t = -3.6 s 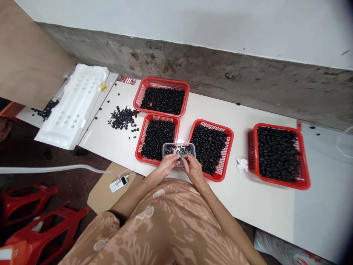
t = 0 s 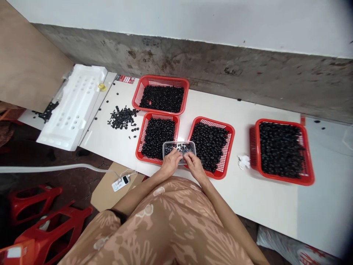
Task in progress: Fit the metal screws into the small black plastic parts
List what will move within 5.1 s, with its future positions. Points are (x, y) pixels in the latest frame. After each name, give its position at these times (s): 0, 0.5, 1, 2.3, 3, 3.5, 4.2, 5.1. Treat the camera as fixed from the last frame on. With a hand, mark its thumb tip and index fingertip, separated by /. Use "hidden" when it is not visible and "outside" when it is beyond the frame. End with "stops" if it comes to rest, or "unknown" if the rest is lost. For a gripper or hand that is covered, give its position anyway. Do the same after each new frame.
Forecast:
small black plastic part: (183, 155) (179, 154) (179, 154) (170, 162) (170, 159) (179, 157) stops
left hand: (182, 157)/(183, 160) (181, 154)/(182, 156) (180, 152)/(179, 150) (171, 165)/(170, 162) (170, 160)/(172, 160) (179, 159)/(181, 158) (181, 161)/(181, 151) (182, 160)/(183, 160)
right hand: (185, 155)/(184, 160) (190, 156)/(189, 154) (188, 157)/(186, 156) (181, 152)/(179, 153) (174, 155)/(174, 153) (182, 159)/(178, 156) stops

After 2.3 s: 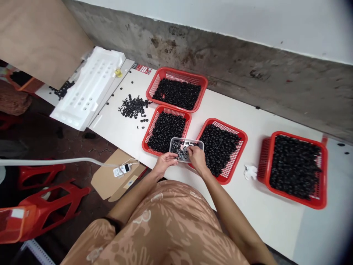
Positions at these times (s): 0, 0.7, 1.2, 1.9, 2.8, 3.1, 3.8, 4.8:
small black plastic part: (177, 157) (177, 154) (188, 153) (189, 153) (189, 153) (190, 154) (187, 154) hidden
left hand: (178, 160)/(177, 156) (177, 154)/(178, 155) (188, 155)/(189, 154) (190, 157)/(190, 148) (191, 156)/(191, 157) (191, 156)/(191, 158) (188, 156)/(188, 160) (176, 145)/(177, 145)
right hand: (188, 149)/(186, 150) (182, 150)/(182, 149) (191, 155)/(187, 152) (192, 155)/(189, 153) (192, 157)/(189, 152) (194, 155)/(190, 153) (186, 158)/(186, 152) (222, 153)/(211, 153)

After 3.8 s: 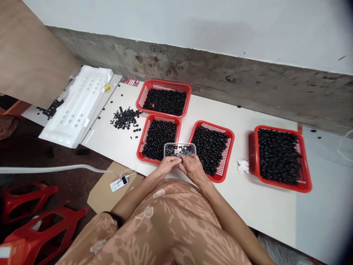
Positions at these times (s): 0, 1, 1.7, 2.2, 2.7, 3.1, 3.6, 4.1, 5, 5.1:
small black plastic part: hidden hidden hidden hidden (174, 151) (175, 152) (181, 156) (180, 156) (178, 156) (176, 157)
left hand: (182, 160)/(183, 164) (169, 151)/(171, 151) (175, 150)/(176, 149) (174, 150)/(175, 151) (173, 154)/(174, 152) (176, 153)/(176, 153) (181, 157)/(180, 157) (179, 156)/(179, 156) (178, 160)/(179, 149) (177, 161)/(177, 151)
right hand: (180, 162)/(180, 157) (212, 153)/(203, 154) (192, 159)/(190, 161) (181, 149)/(182, 151) (179, 149)/(181, 152) (179, 153)/(179, 154) (182, 158)/(178, 158) (182, 157)/(180, 158) (182, 160)/(177, 156) (182, 163)/(175, 157)

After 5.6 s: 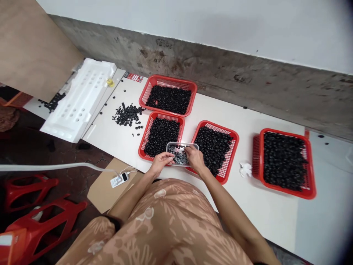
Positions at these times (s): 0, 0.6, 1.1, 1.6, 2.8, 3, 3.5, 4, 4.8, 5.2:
small black plastic part: (174, 156) (174, 154) (179, 155) (181, 156) (181, 159) (182, 160) (185, 164) (186, 166) (184, 166) (183, 168)
left hand: (174, 158)/(174, 156) (175, 154)/(174, 153) (179, 155)/(180, 155) (182, 160)/(181, 151) (182, 159)/(182, 161) (182, 161)/(183, 164) (185, 165)/(186, 167) (185, 164)/(188, 166) (185, 168)/(185, 171) (184, 170)/(184, 174)
right hand: (186, 151)/(184, 151) (180, 151)/(178, 149) (183, 156)/(178, 153) (185, 158)/(180, 156) (179, 162)/(180, 158) (180, 163)/(182, 159) (182, 166)/(181, 164) (186, 168)/(184, 163) (183, 168)/(182, 161) (183, 170)/(180, 166)

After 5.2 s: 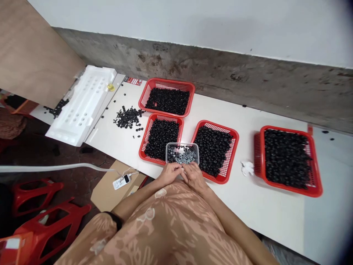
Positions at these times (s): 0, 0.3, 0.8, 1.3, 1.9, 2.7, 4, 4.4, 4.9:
small black plastic part: hidden hidden hidden hidden (171, 156) (168, 160) (176, 153) (178, 156) (175, 158)
left hand: (183, 169)/(183, 174) (181, 165)/(182, 167) (175, 154)/(176, 153) (176, 150)/(176, 151) (171, 155)/(171, 156) (169, 159)/(169, 159) (176, 156)/(175, 152) (178, 160)/(179, 149) (175, 162)/(174, 152)
right hand: (183, 170)/(180, 166) (185, 166)/(184, 162) (203, 156)/(195, 157) (184, 151)/(184, 152) (179, 152)/(179, 152) (172, 154)/(173, 155) (179, 154)/(175, 152) (183, 157)/(178, 154) (177, 164)/(173, 158)

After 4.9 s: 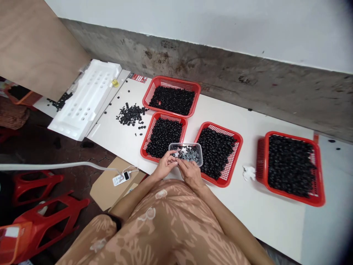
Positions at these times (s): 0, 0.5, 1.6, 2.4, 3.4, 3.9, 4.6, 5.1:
small black plastic part: (177, 158) (175, 156) (181, 159) (184, 157) (184, 162) (183, 166) (194, 163) hidden
left hand: (178, 163)/(177, 153) (176, 157)/(175, 157) (182, 160)/(183, 160) (183, 159)/(184, 152) (185, 163)/(184, 165) (184, 168)/(184, 170) (181, 168)/(182, 169) (171, 162)/(171, 160)
right hand: (179, 165)/(175, 158) (191, 149)/(190, 150) (185, 161)/(180, 157) (186, 162)/(184, 154) (182, 165)/(183, 159) (181, 169)/(181, 162) (196, 166)/(193, 162) (182, 159)/(180, 159)

